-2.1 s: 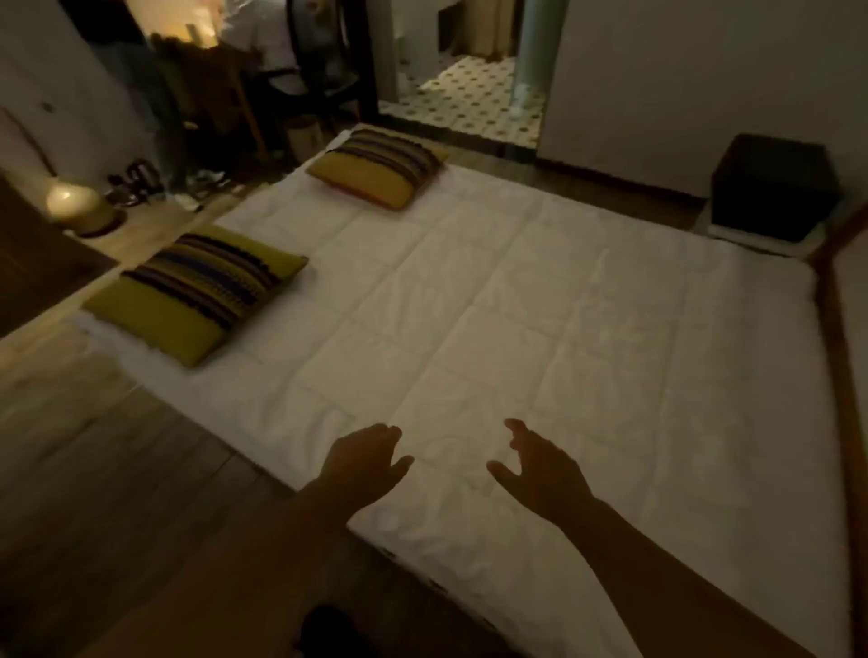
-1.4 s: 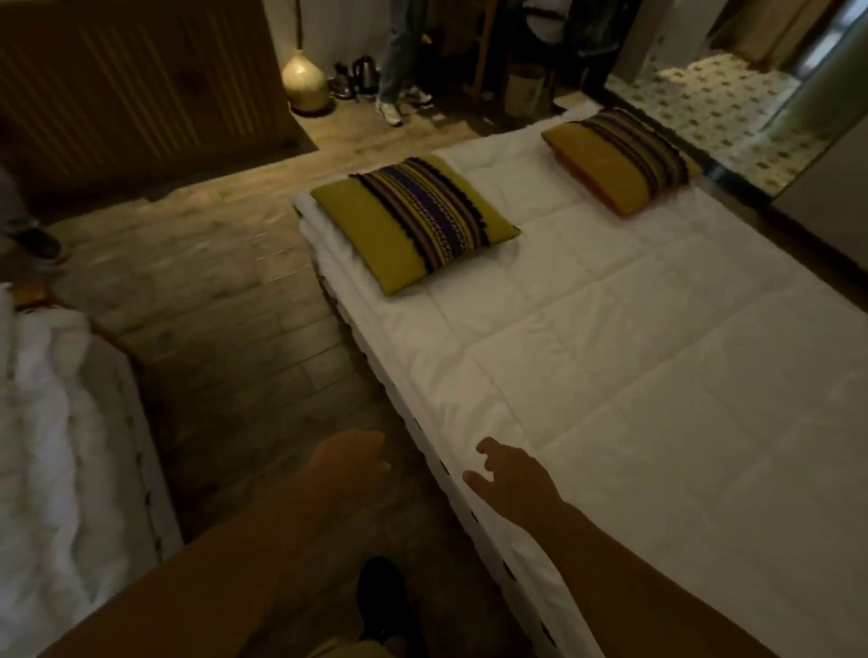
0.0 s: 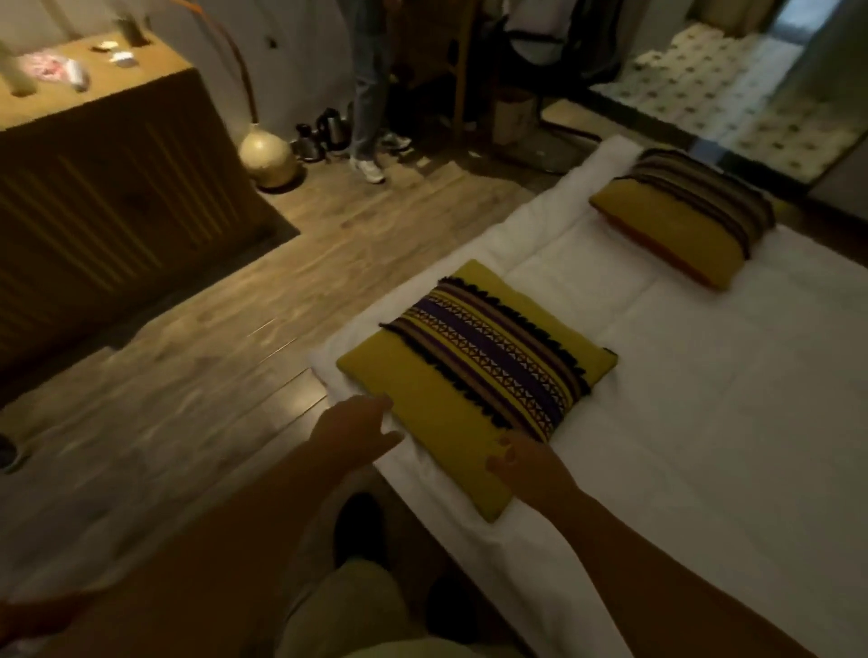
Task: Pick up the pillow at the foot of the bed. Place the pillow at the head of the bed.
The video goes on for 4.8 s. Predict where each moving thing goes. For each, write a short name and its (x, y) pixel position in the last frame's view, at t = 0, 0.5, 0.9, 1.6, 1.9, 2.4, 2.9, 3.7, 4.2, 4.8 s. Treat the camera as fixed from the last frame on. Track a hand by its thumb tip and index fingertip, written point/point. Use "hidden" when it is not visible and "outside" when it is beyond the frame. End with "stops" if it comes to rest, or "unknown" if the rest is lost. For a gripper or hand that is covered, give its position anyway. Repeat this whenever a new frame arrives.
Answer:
olive-green pillow with purple patterned band: (481, 369) (481, 369) (478, 359) (478, 375) (488, 372) (496, 378) (496, 380) (495, 377) (491, 381) (484, 376)
left hand: (404, 429)/(390, 399) (440, 319)/(440, 306) (442, 315)/(439, 293) (444, 321)/(431, 309) (439, 332)/(423, 320) unknown
right hand: (482, 456)/(498, 441) (506, 379)/(525, 386) (520, 382)/(549, 403) (528, 399)/(555, 412) (558, 369)/(578, 372) (555, 322)/(563, 315) (550, 329)/(565, 324) (545, 397)/(586, 427) (547, 399)/(564, 434) (556, 381)/(573, 406)

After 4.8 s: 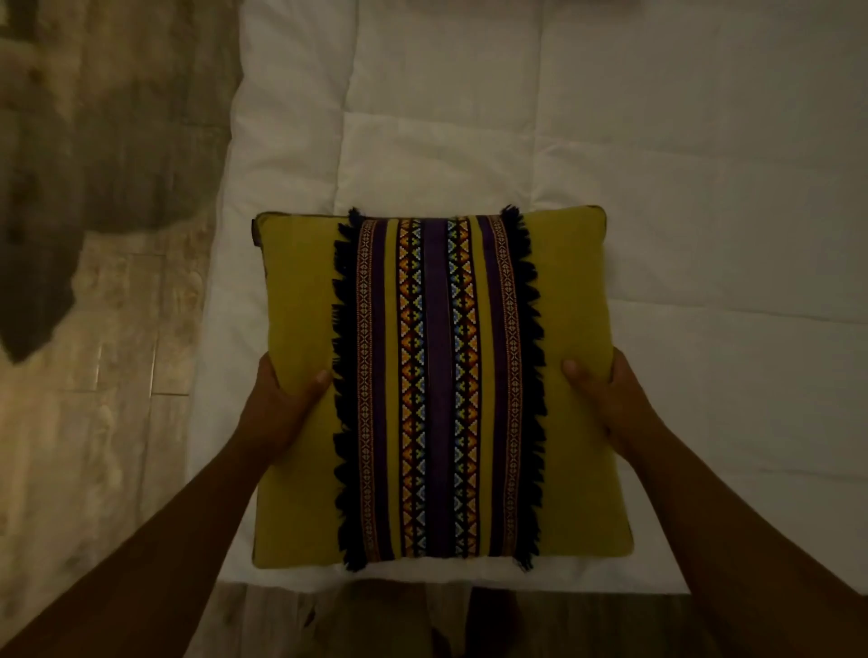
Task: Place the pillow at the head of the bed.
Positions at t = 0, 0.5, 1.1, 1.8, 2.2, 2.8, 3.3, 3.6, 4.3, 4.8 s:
olive-green pillow with purple patterned band: (439, 384) (441, 382) (525, 433) hidden hidden hidden hidden outside outside outside
left hand: (327, 370)/(289, 347) (330, 367)/(317, 336) (326, 371)/(294, 300) unknown
right hand: (565, 358)/(584, 343) (559, 362)/(562, 344) (719, 381)/(701, 336) unknown

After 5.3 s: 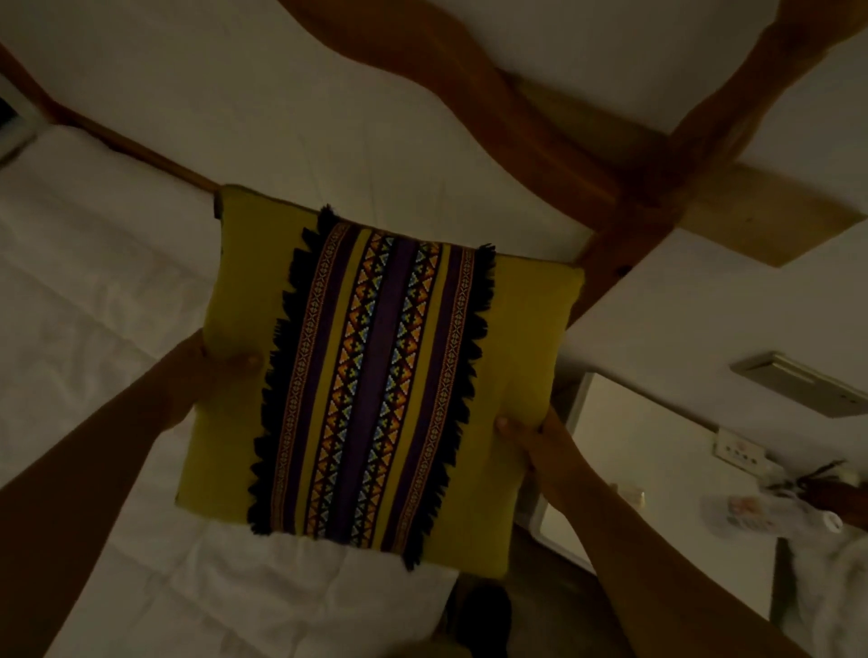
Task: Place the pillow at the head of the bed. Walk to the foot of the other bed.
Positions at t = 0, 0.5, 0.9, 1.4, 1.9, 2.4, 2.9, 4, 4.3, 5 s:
olive-green pillow with purple patterned band: (373, 383) (388, 285) (398, 252) (411, 253) (394, 262) (403, 271) (403, 271) hidden hidden hidden
left hand: (263, 366)/(263, 333) (300, 286)/(300, 253) (317, 254)/(314, 212) (345, 257)/(334, 221) (338, 260)/(322, 229) (298, 331)/(289, 297) (278, 605)/(252, 579) unknown
right hand: (499, 419)/(510, 390) (482, 364)/(513, 342) (493, 343)/(523, 316) (494, 337)/(521, 322) (485, 341)/(517, 324) (470, 381)/(477, 387) (370, 544)/(376, 510) outside unknown

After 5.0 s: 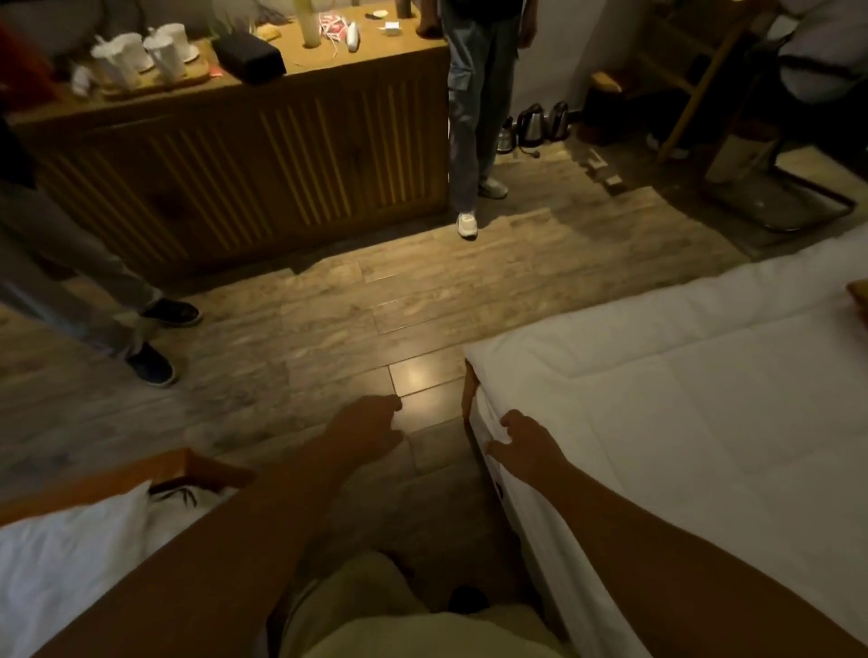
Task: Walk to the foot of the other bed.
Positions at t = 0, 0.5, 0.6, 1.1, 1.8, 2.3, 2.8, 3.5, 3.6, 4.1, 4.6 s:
left hand: (402, 432)/(398, 402) (406, 269)/(409, 259) (419, 247)/(423, 238) (519, 167)/(526, 164) (670, 112)/(680, 112) (781, 101)/(789, 103) outside outside outside outside outside
right hand: (485, 443)/(501, 422) (464, 289)/(487, 292) (469, 272)/(491, 277) (558, 210)/(577, 224) (701, 138)/(706, 151) (816, 129)/(821, 141) outside outside outside outside outside

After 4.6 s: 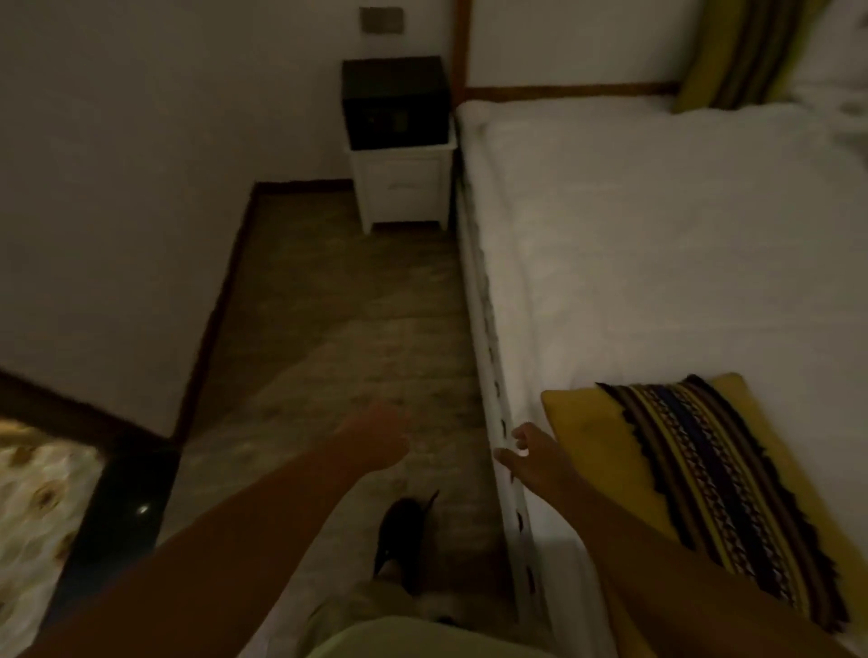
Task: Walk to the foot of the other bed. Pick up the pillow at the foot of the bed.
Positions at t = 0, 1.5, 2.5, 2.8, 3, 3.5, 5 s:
mustard-yellow pillow with purple patterned band: (712, 495) (695, 490) (740, 475) (759, 461) (723, 467) (693, 474) (715, 487)
left hand: (399, 436)/(406, 436) (671, 412)/(667, 395) (691, 408)/(700, 395) (689, 417)/(679, 396) (664, 434)/(641, 412) (645, 447)/(617, 414) (759, 416)/(738, 404)
right hand: (498, 451)/(513, 437) (743, 573)/(760, 623) (846, 551)/outside outside (853, 489)/outside (805, 508)/(839, 535) (739, 561)/(707, 587)

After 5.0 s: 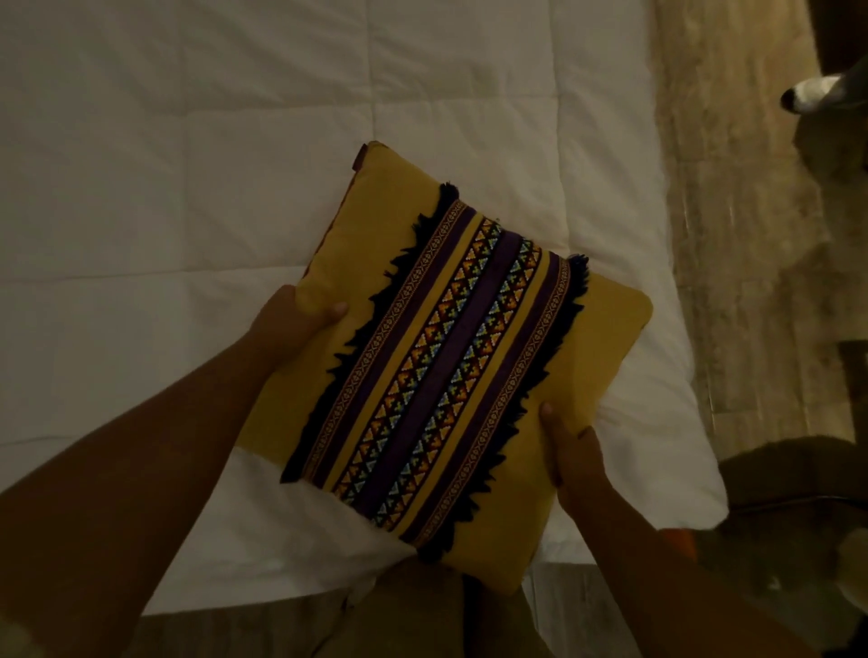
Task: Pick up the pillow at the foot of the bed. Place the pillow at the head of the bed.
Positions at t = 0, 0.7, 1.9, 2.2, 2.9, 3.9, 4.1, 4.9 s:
mustard-yellow pillow with purple patterned band: (445, 369) (441, 389) (431, 406) (300, 481) outside hidden hidden outside
left hand: (352, 304)/(328, 305) (331, 386)/(300, 386) (295, 434)/(269, 406) (68, 649)/(68, 558) unknown
right hand: (543, 406)/(552, 411) (542, 361)/(565, 351) (546, 360)/(551, 317) (449, 382)/(456, 291) outside unknown

